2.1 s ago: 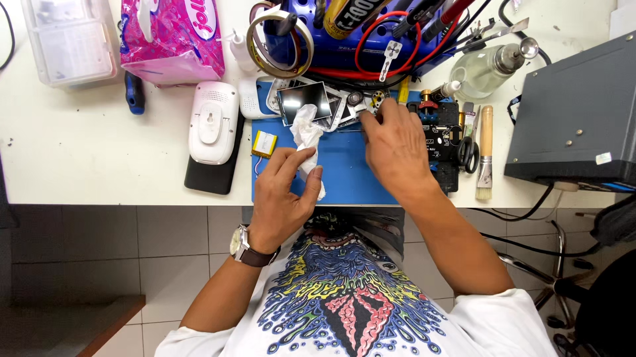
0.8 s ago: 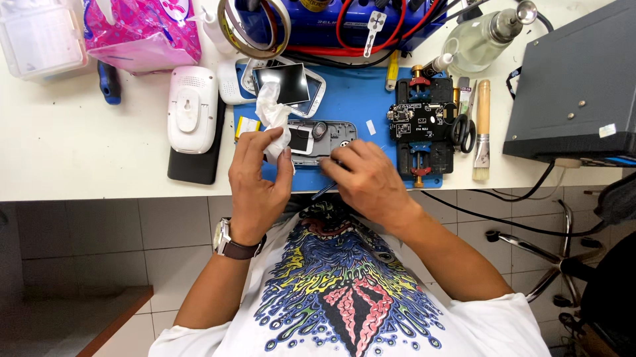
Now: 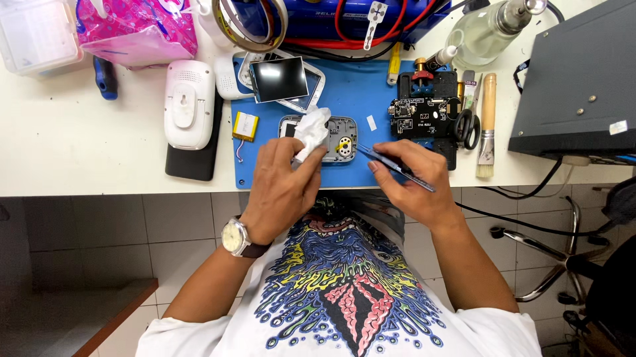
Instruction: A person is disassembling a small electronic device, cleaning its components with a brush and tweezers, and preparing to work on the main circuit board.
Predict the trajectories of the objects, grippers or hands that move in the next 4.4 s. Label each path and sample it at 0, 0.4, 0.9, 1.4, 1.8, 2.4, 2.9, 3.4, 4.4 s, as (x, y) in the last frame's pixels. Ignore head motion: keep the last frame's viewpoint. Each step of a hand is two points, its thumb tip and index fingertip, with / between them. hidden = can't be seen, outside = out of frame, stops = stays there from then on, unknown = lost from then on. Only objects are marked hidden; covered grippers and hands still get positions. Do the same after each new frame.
crumpled white tissue: (312, 130) (317, 130) (315, 127) (310, 120) (318, 110) (291, 116) (260, 116) (276, 115) (279, 115)
grey plastic device housing: (328, 140) (328, 137) (330, 137) (329, 138) (337, 138) (321, 140) (307, 141) (303, 128) (303, 128)
blue metal tweezers: (396, 168) (382, 174) (411, 172) (391, 151) (405, 148) (382, 145) (366, 147) (364, 164) (344, 168)
small yellow-green sticker: (345, 146) (347, 142) (372, 128) (364, 114) (368, 118) stops
left hand: (314, 164)/(323, 151) (333, 164)/(327, 147) (337, 163)/(327, 144) (332, 154)/(324, 135) (332, 143)/(334, 125) (274, 145)/(282, 121) (259, 151)/(271, 135) (281, 149)/(286, 130) (284, 149)/(290, 129)
right hand: (371, 162)/(372, 148) (361, 165)/(360, 157) (385, 159)/(389, 151) (368, 143)/(364, 126) (383, 142)/(385, 125) (359, 153)/(351, 132) (351, 139)/(346, 121) (343, 157)/(345, 152) (328, 163)/(332, 159)

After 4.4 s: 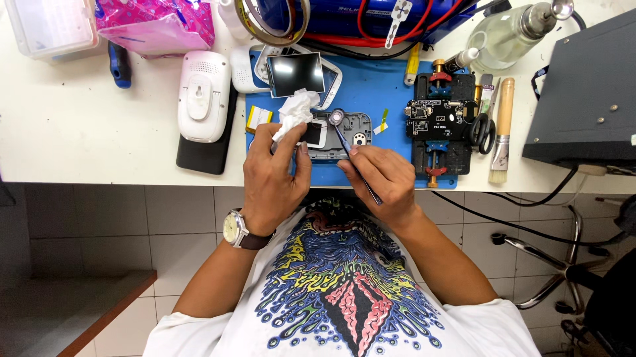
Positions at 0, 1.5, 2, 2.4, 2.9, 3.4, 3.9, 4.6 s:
crumpled white tissue: (296, 110) (370, 119) (373, 114) (374, 113) (373, 115) (373, 121) (376, 124) (373, 118)
blue metal tweezers: (359, 167) (395, 159) (396, 161) (392, 162) (393, 163) (386, 179) (391, 179) (399, 172)
small oval speaker: (337, 117) (334, 135) (339, 136) (337, 136) (336, 138) (335, 143) (336, 145) (340, 145)
left hand: (299, 145)/(306, 124) (319, 133)/(355, 128) (328, 132)/(356, 126) (326, 132)/(355, 124) (324, 135)/(355, 126) (324, 140)/(353, 133) (324, 144)/(357, 136) (332, 144)/(358, 133)
right hand: (343, 161)/(348, 156) (380, 153)/(391, 151) (371, 144)/(382, 143) (367, 145)/(378, 146) (368, 146)/(378, 150) (359, 160)/(370, 163) (360, 163)/(373, 164) (377, 156)/(385, 156)

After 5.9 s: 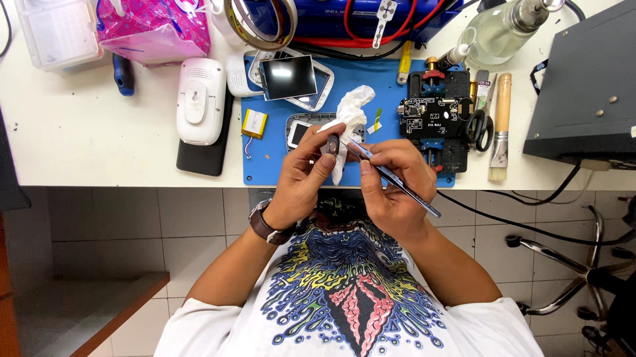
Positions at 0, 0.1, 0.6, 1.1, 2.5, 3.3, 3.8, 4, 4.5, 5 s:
crumpled white tissue: (351, 114) (350, 114) (346, 114) (354, 119) (391, 111) (468, 120) (390, 144) (366, 154) (360, 158) (363, 117)
blue metal tweezers: (393, 178) (392, 178) (385, 190) (388, 191) (389, 91) stops
small oval speaker: (333, 144) (333, 144) (331, 144) (329, 147) (371, 145) (439, 138) (368, 129) (359, 130) (352, 136) (343, 130)
wooden-handled brush: (501, 127) (501, 127) (501, 127) (501, 127) (501, 127) (554, 129) (520, 145) (463, 161) (455, 138) (430, 142)
left hand: (333, 152)/(342, 122) (333, 152)/(342, 122) (333, 153)/(339, 121) (325, 155)/(340, 124) (372, 156)/(377, 129) (433, 141)/(450, 128) (349, 121)/(390, 134) (341, 123)/(377, 134) (339, 132)/(369, 142) (336, 132)/(358, 119)
right hand: (367, 160)/(376, 163) (366, 159)/(376, 162) (356, 171)/(365, 174) (359, 180)/(370, 181) (423, 126)/(411, 109) (518, 158)/(525, 152) (442, 134)/(465, 128) (389, 139)/(401, 129) (385, 132)/(393, 123) (365, 127)/(374, 119)

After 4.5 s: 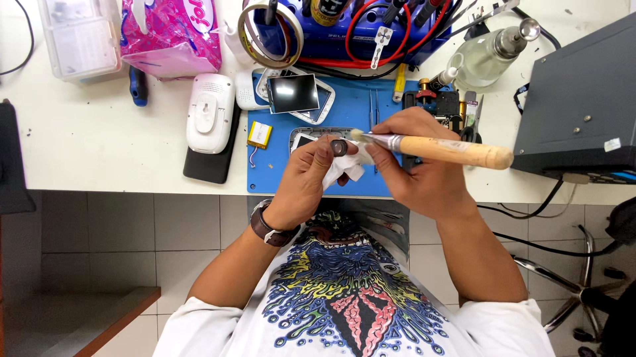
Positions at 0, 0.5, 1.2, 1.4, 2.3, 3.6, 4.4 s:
crumpled white tissue: (347, 167) (349, 129) (337, 122) (331, 119) (330, 124) (327, 175) (267, 100)
small oval speaker: (339, 147) (330, 141) (312, 141) (305, 140) (302, 142) (314, 142) (315, 131)
wooden-handled brush: (432, 149) (409, 152) (394, 166) (379, 192) (383, 169) (361, 183) (349, 141)
left hand: (327, 142)/(356, 153) (324, 142)/(345, 131) (303, 147)/(323, 128) (297, 144)/(316, 121) (283, 143)/(314, 132) (292, 134)/(336, 143) (291, 145)/(279, 113)
right hand: (368, 142)/(375, 133) (350, 136)/(358, 130) (336, 140)/(340, 133) (317, 168)/(319, 162) (319, 159)/(323, 151) (339, 152)/(330, 152) (341, 127)/(328, 113)

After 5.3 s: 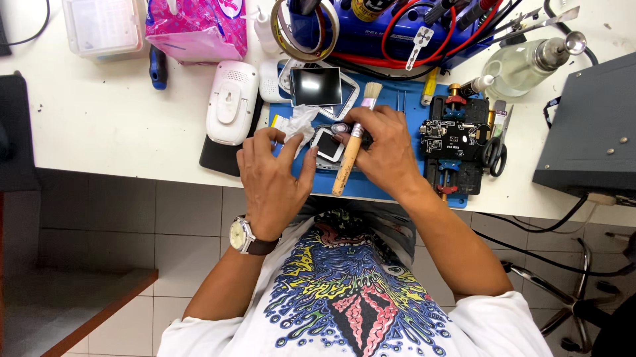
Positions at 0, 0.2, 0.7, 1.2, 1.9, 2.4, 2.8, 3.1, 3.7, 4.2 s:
blue metal tweezers: (400, 101) (400, 101) (400, 101) (400, 101) (400, 101) (400, 101) (400, 101) (420, 133) (444, 132) (504, 132)
small oval speaker: (340, 128) (344, 132) (352, 144) (339, 138) (350, 142) (351, 139) (360, 140) (362, 138) (352, 124) (360, 125)
wooden-handled brush: (356, 139) (364, 144) (392, 160) (432, 174) (432, 185) (407, 147) (389, 144) stops
left hand: (314, 147)/(302, 138) (311, 147)/(302, 127) (334, 143)/(353, 124) (326, 137)/(341, 124) (341, 144)/(350, 128) (339, 139)/(352, 123) (351, 139)/(362, 125) (352, 136)/(365, 124) (339, 119)/(359, 112) (345, 122)/(363, 113)
right hand: (337, 137)/(345, 124) (341, 139)/(352, 128) (352, 154)/(369, 134) (395, 150)/(386, 120) (384, 155)/(375, 145) (398, 124)/(390, 122) (413, 126)/(402, 108) (400, 130)/(408, 109) (422, 125)/(406, 118) (412, 139)/(410, 128)

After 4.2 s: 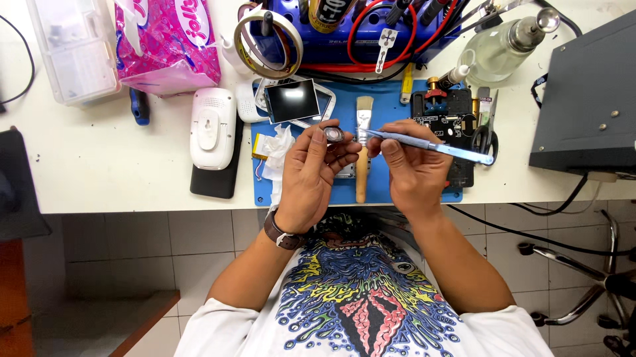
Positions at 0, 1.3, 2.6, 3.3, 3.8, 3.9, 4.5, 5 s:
blue metal tweezers: (427, 145) (387, 160) (388, 163) (384, 165) (384, 166) (388, 168) (390, 174) (388, 181)
small oval speaker: (333, 134) (334, 139) (333, 140) (333, 142) (336, 143) (338, 144) (334, 145) (333, 147)
left hand: (318, 134)/(336, 121) (324, 144)/(332, 127) (321, 143)/(335, 127) (323, 145)/(336, 128) (328, 149)/(333, 129) (329, 151)/(334, 130) (323, 149)/(333, 130) (322, 151)/(334, 131)
right hand: (385, 141)/(383, 131) (360, 145)/(368, 138) (357, 147)/(365, 138) (354, 147)/(361, 138) (354, 148)/(361, 141) (356, 148)/(363, 143) (355, 150)/(363, 140) (364, 149)/(369, 144)

